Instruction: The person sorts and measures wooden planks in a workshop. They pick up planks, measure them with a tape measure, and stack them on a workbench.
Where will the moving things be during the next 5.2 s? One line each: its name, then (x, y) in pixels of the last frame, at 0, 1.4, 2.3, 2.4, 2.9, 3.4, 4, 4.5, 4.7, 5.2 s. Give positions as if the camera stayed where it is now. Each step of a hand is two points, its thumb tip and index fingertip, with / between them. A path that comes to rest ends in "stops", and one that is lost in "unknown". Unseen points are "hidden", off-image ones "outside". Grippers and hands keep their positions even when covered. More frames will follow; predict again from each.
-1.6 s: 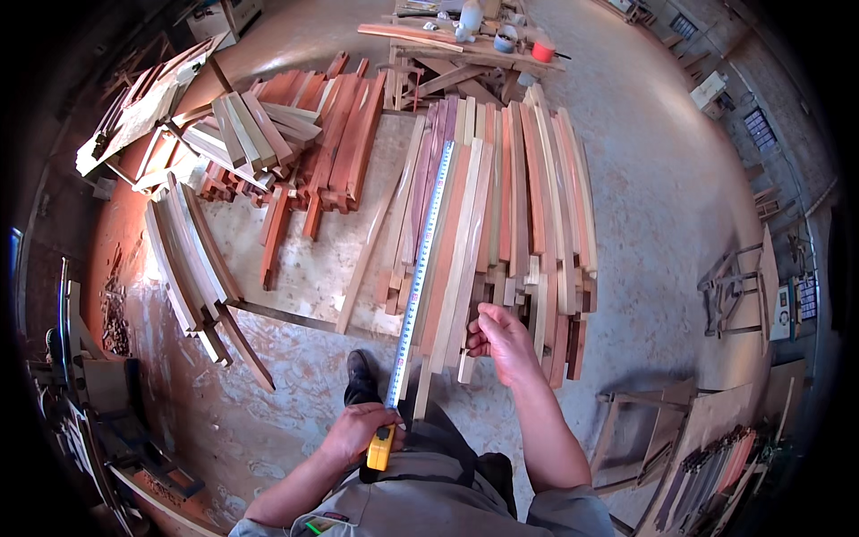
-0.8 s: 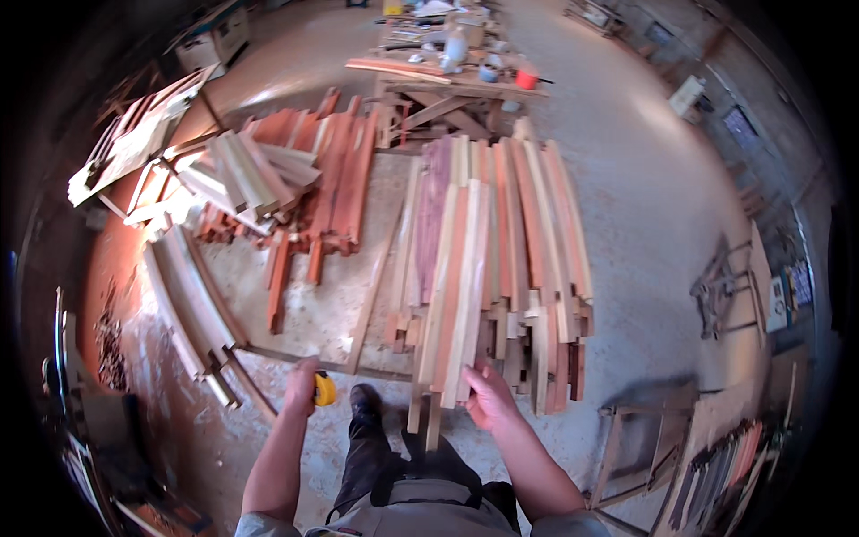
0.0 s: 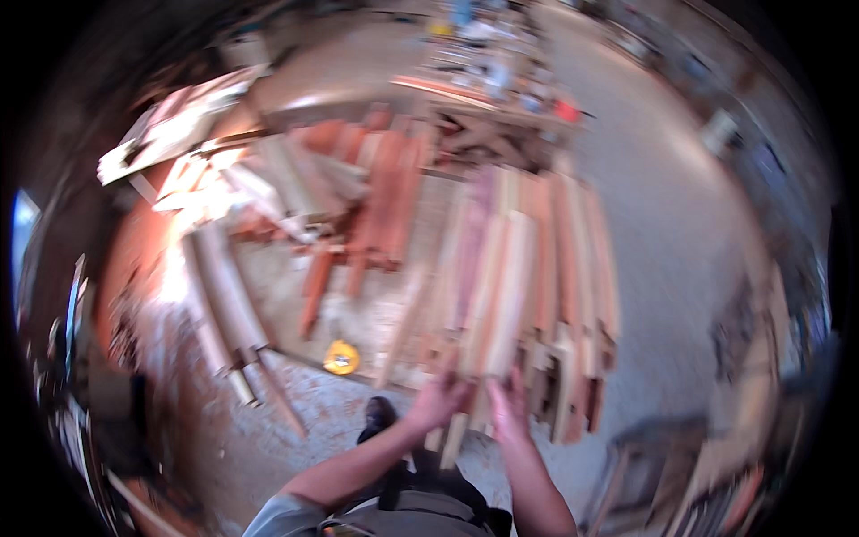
bundle of pale and salmon planks: (494, 295) (217, 276) (205, 283) (206, 282) (202, 278) (207, 299) stops
tan wooden plank: hidden hidden hidden hidden (525, 251) (525, 251) (539, 263) (354, 268) (243, 295) (234, 290)
left hand: (470, 383)/(458, 355) (238, 327)/(233, 325) (226, 346)/(205, 331) (228, 347)/(207, 332) (224, 346)/(205, 329) (208, 347)/(197, 337) (394, 378)/(386, 343) (376, 350)/(365, 320) (260, 338)/(238, 317) (234, 314)/(229, 312)
right hand: (491, 380)/(509, 360) (244, 312)/(243, 293) (233, 324)/(242, 299) (235, 323)/(242, 300) (228, 322)/(232, 306) (303, 346)/(312, 323) (530, 335)/(536, 340) (520, 387)/(533, 365) (598, 350)/(620, 333) (569, 342)/(601, 323)

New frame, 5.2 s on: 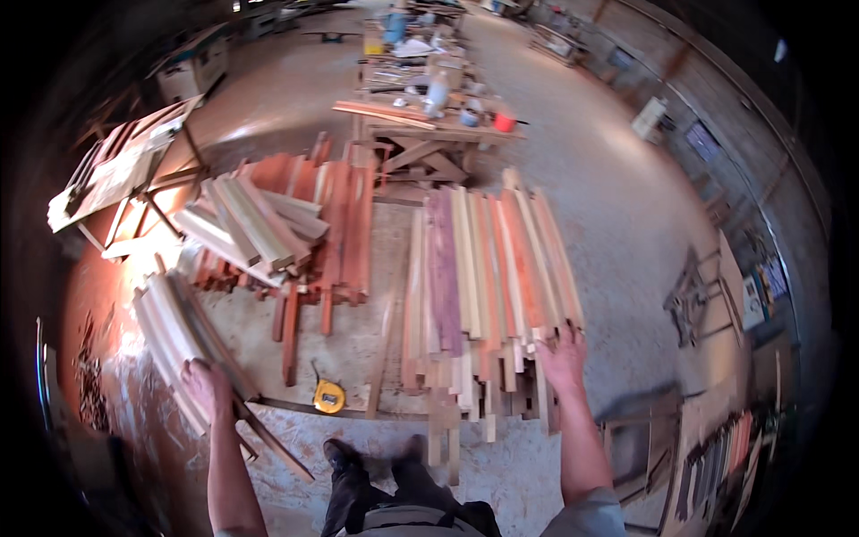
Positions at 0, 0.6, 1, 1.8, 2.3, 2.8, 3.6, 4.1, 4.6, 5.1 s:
thin purple plank: (435, 271) (435, 271) (435, 271) (413, 360) (348, 382) (296, 391) (287, 400) (318, 379) (303, 383) (290, 391)
purple plank with pale streak: (443, 271) (443, 271) (443, 271) (426, 360) (362, 384) (330, 382) (359, 391) (338, 369) (322, 371) (307, 382)
long purple plank: (451, 271) (451, 271) (451, 271) (438, 356) (375, 379) (340, 377) (374, 377) (349, 353) (331, 356) (317, 373)
left hand: (210, 368)/(204, 366) (366, 356)/(349, 327) (462, 346)/(431, 301) (432, 472)/(403, 423) (369, 467)/(367, 443) (331, 466)/(331, 448) (324, 462)/(323, 452) (348, 471)/(353, 454) (338, 478)/(342, 454) (332, 481)/(330, 457)
right hand: (540, 346)/(567, 324) (445, 368)/(461, 346) (480, 399)/(489, 380) (426, 366)/(409, 366) (366, 390)/(345, 384) (330, 394)/(318, 390) (370, 389)/(353, 388) (350, 390)/(347, 378) (334, 397)/(331, 379) (314, 403)/(309, 393)

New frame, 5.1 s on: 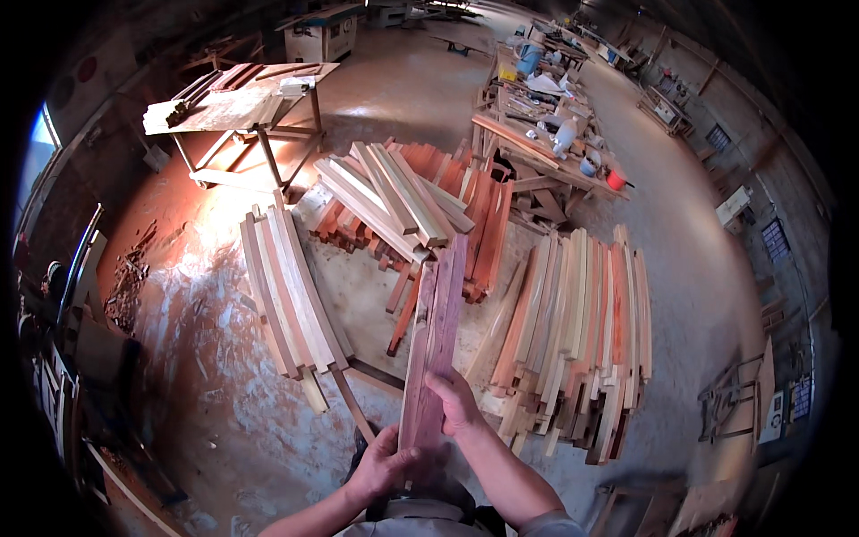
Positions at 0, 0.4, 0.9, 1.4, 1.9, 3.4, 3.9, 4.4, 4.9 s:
thin purple plank: (416, 356) (389, 346) (359, 201) (375, 187) stops
purple plank with pale streak: (431, 352) (458, 353) (522, 372) (517, 360) (465, 338) (390, 173) (391, 177) (392, 185) (392, 185)
long purple plank: (444, 346) (470, 350) (532, 364) (535, 360) (480, 337) (267, 296) (248, 306) (294, 274) (326, 276)
left hand: (420, 450)/(420, 428) (399, 419)/(399, 415) (373, 224)/(375, 227) (368, 202)/(354, 196) (413, 401)/(435, 411) (278, 376)/(286, 379) (282, 371)/(276, 368) (334, 362)/(311, 331) (284, 375)/(262, 352)
right hand: (428, 373)/(422, 364) (453, 364)/(447, 363) (502, 392)/(496, 390) (512, 381)/(498, 378) (474, 335)/(451, 344) (410, 195)/(421, 195) (411, 188)/(423, 180) (310, 340)/(313, 344) (343, 317)/(352, 315)

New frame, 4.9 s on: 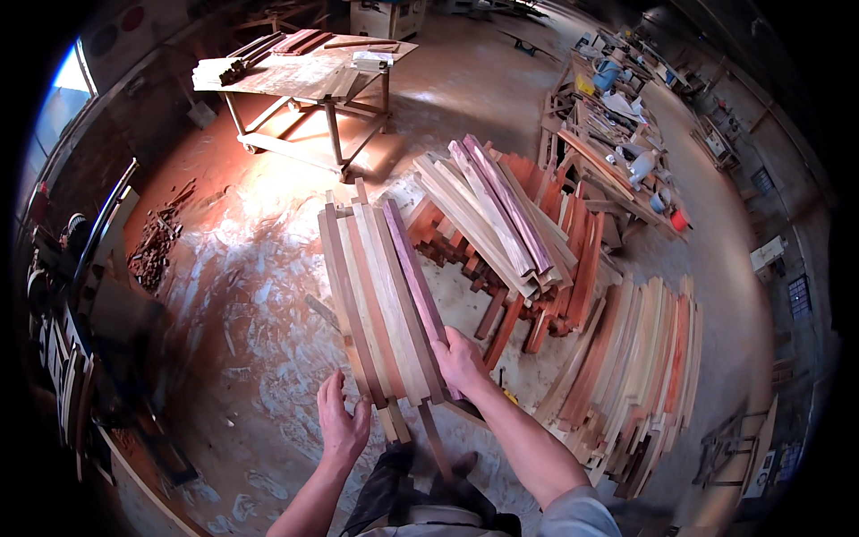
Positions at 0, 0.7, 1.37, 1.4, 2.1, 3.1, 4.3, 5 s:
bundle of cream and reddish planks: (676, 356) (676, 356) (676, 356) (676, 356) (676, 356) (673, 370) (423, 352) (335, 293)
left hand: (363, 400)/(339, 372) (345, 391)/(325, 366) (444, 429)/(441, 397) (448, 431)/(445, 399) (454, 442)/(445, 416) (440, 452)/(437, 428) (460, 405)/(437, 374) (356, 322)/(316, 316)
right hand: (435, 341)/(442, 338) (430, 360)/(443, 342) (667, 420)/(675, 415) (671, 418)/(680, 414) (656, 401)/(678, 403) (645, 420)/(668, 416) (469, 451)/(458, 411) (540, 433)/(536, 417)

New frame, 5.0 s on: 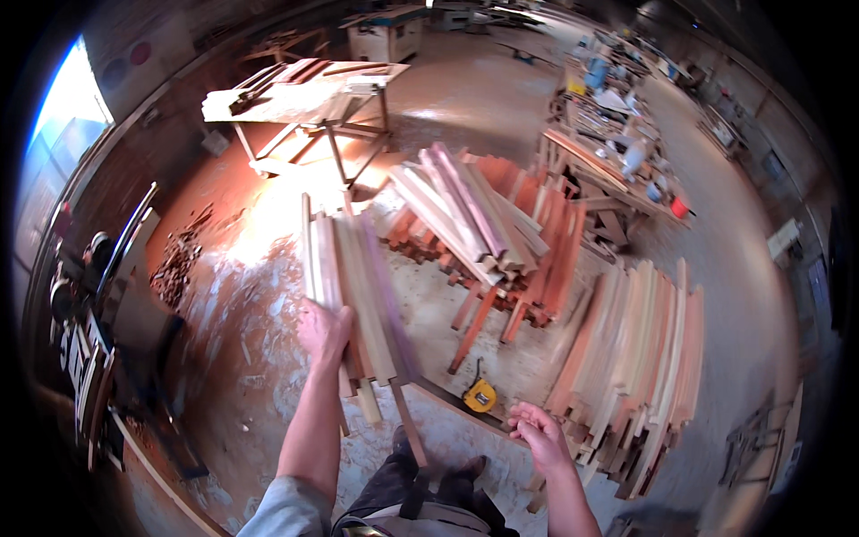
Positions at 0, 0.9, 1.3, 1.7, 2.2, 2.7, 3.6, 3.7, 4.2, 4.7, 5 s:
bundle of cream and reddish planks: (325, 289) (317, 290) (334, 318) (337, 310) (338, 297) (334, 292) (318, 298) (320, 298) (331, 275) stops
short pale plank: (695, 352) (694, 349) (695, 340) (651, 283) (388, 302) (370, 277) (368, 286) (367, 287) (409, 284) (436, 202) (445, 203)
left hand: (341, 313)/(309, 309) (320, 313)/(308, 307) (341, 371)/(336, 362) (347, 375)/(336, 357) (355, 366)/(341, 345) (367, 320)/(374, 317) (321, 340)/(331, 327) (324, 340)/(333, 326) (434, 323)/(438, 311) (451, 224)/(447, 219) (455, 210)/(445, 205)
right hand: (518, 421)/(515, 405) (680, 390)/(685, 390) (685, 379)/(694, 381) (642, 381)/(646, 364) (405, 365)/(420, 361) (371, 355)/(395, 321) (382, 355)/(396, 328) (391, 352)/(405, 327) (429, 365)/(447, 335) (473, 422)/(496, 395) (468, 417)/(485, 389)

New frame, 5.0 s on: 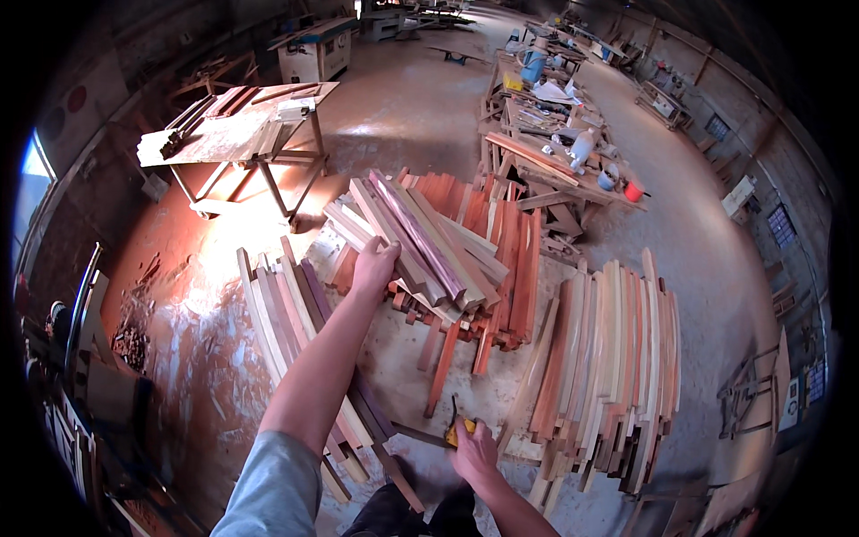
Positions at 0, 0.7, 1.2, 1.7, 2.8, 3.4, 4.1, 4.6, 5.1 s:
yellow tape measure: (460, 431) (469, 465) (430, 487) outside (419, 534) (422, 524) (456, 525) (474, 520) (477, 517)
left hand: (396, 244)/(384, 238) (474, 471)/(469, 443) (439, 476)/(440, 470) (259, 305)/(266, 304) unknown
right hand: (450, 451)/(461, 421) (488, 451)/(469, 446) (423, 505)/(437, 451) (473, 519)/(474, 527) (416, 505)/(417, 514) (420, 496)/(423, 502) (454, 496)/(450, 505) (475, 491)/(470, 499) (478, 486)/(474, 494)

